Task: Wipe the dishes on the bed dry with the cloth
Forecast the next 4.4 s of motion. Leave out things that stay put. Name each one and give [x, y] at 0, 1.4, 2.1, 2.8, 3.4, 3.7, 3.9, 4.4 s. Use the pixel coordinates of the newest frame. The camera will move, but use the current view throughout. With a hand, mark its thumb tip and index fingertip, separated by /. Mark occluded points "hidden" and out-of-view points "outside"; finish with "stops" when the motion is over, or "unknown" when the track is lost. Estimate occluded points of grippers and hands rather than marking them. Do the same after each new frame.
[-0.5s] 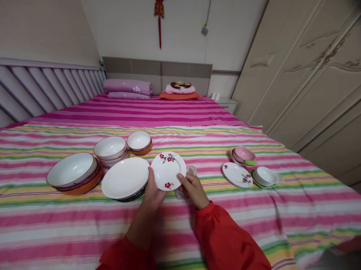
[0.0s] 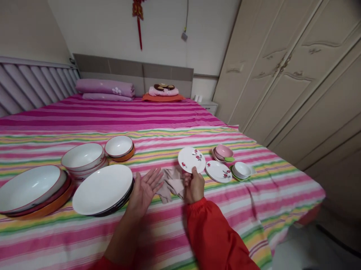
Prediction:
pale pink cloth: [171, 184] [162, 186] [162, 183] [166, 183] [189, 168] [159, 176] [154, 176] [167, 170]
small plate with red flowers: [192, 160] [219, 172] stops
plain white plate: [103, 189] [103, 189] [105, 188] [95, 193] [147, 174] [162, 176] [165, 181] [159, 180]
left hand: [139, 171]/[155, 167] [146, 174]/[152, 171] [102, 193]/[65, 192] [75, 204]/[69, 198] [127, 177]/[129, 171] [145, 175]/[153, 170] [145, 177]/[154, 171] [142, 176]/[148, 171]
right hand: [194, 164]/[190, 170] [179, 169]/[178, 172] [157, 192]/[160, 178] [160, 189]/[163, 176] [185, 166]/[187, 158] [156, 188]/[154, 174] [149, 194]/[145, 179] [164, 181]/[166, 167]

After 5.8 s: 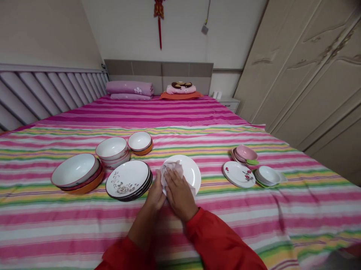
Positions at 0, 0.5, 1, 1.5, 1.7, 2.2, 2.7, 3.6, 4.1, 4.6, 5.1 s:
pale pink cloth: [171, 172] [190, 165] [175, 169] [178, 172] [175, 176] [200, 171] [202, 173] [171, 176] [189, 165] [174, 170] [176, 168]
plain white plate: [182, 176] [174, 173] [184, 176] [173, 172] [176, 174] [184, 166] [180, 173] [176, 171] [173, 171] [184, 178] [168, 168]
left hand: [160, 170]/[172, 168] [157, 168]/[164, 163] [164, 170]/[174, 167] [156, 167]/[163, 164] [158, 167]/[167, 164] [163, 169]/[166, 163] [163, 168]/[169, 163] [154, 172]/[169, 166] [153, 169]/[165, 162] [162, 173]/[173, 166] [144, 172]/[159, 161]
right hand: [169, 188]/[163, 173] [184, 176]/[185, 161] [171, 185]/[167, 170] [170, 191]/[171, 171] [174, 192]/[166, 176] [191, 167]/[189, 160] [208, 161]/[195, 159] [168, 192]/[158, 180] [190, 170]/[191, 157] [172, 186]/[164, 172] [179, 182]/[174, 167]

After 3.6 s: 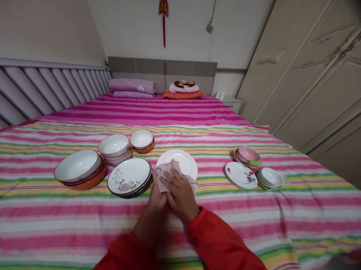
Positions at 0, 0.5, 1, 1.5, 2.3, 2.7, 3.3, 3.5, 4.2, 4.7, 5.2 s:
pale pink cloth: [172, 175] [190, 164] [176, 169] [178, 167] [174, 172] [172, 172] [183, 166] [172, 172] [170, 175] [187, 169] [181, 171]
plain white plate: [177, 170] [174, 169] [185, 177] [169, 166] [182, 173] [168, 166] [185, 179] [180, 174] [173, 169] [177, 173] [181, 177]
left hand: [155, 171]/[171, 164] [155, 167]/[167, 161] [163, 172]/[174, 165] [146, 170]/[160, 160] [156, 173]/[172, 166] [143, 169]/[162, 159] [169, 172]/[177, 165] [164, 173]/[169, 166] [153, 170]/[168, 165] [158, 168]/[170, 162] [166, 170]/[176, 165]
right hand: [169, 190]/[160, 178] [192, 170]/[193, 156] [173, 185]/[166, 171] [180, 181]/[176, 166] [170, 191]/[160, 177] [179, 182]/[176, 165] [178, 178]/[177, 161] [171, 189]/[164, 171] [169, 191]/[162, 174] [184, 177]/[184, 161] [179, 181]/[175, 164]

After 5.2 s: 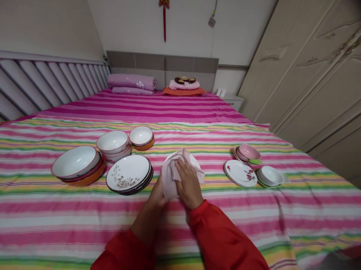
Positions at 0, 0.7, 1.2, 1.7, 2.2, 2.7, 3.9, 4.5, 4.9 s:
pale pink cloth: [180, 168] [174, 169] [204, 169] [173, 171] [189, 165] [172, 170] [187, 167] [187, 161] [196, 166]
plain white plate: [180, 175] [171, 168] [182, 167] [174, 167] [181, 174] [183, 172] [173, 168] [181, 175] [167, 161]
left hand: [165, 167]/[175, 163] [153, 162]/[165, 157] [166, 164]/[172, 162] [158, 164]/[167, 160] [166, 166]/[177, 162] [160, 166]/[174, 162] [157, 164]/[167, 159] [165, 166]/[176, 162] [142, 164]/[153, 156]
right hand: [178, 179]/[174, 162] [180, 181]/[170, 166] [199, 162]/[200, 155] [172, 180]/[175, 162] [182, 171]/[187, 158] [170, 187]/[166, 167] [180, 178]/[182, 161] [187, 172]/[186, 156] [198, 166]/[201, 170]

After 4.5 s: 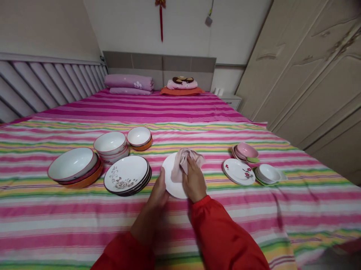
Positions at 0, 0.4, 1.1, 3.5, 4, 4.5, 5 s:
pale pink cloth: [186, 161] [195, 166] [194, 178] [188, 167] [189, 167] [189, 167] [190, 163]
plain white plate: [180, 175] [165, 161] [188, 152] [217, 145] stops
dark-rimmed plate with brown flowers: [126, 174] [126, 174] [126, 174] [127, 174] [119, 174] [139, 172] [169, 174]
left hand: [164, 166]/[175, 162] [141, 165]/[152, 157] [170, 166]/[176, 165] [111, 179]/[114, 177] [99, 174]/[103, 170] [130, 178]/[129, 169] [161, 177]/[160, 171]
right hand: [186, 172]/[184, 156] [196, 166]/[200, 170] [201, 156]/[200, 161] [186, 180]/[189, 172] [187, 180]/[190, 172] [187, 175]/[196, 165] [190, 166]/[186, 163]

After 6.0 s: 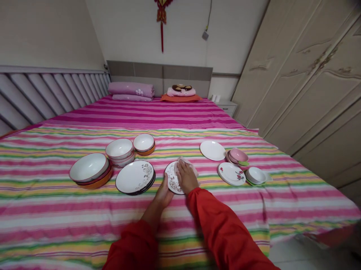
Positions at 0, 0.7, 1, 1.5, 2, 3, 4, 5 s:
pale pink cloth: [183, 166] [181, 165] [193, 179] [181, 164] [182, 185] [181, 182] [200, 174] [184, 176]
right hand: [178, 172]/[176, 163] [175, 173]/[173, 164] [187, 188]/[184, 177] [175, 175]/[173, 165] [176, 197]/[172, 185] [180, 194]/[172, 183] [201, 166]/[200, 168] [171, 181]/[165, 173]

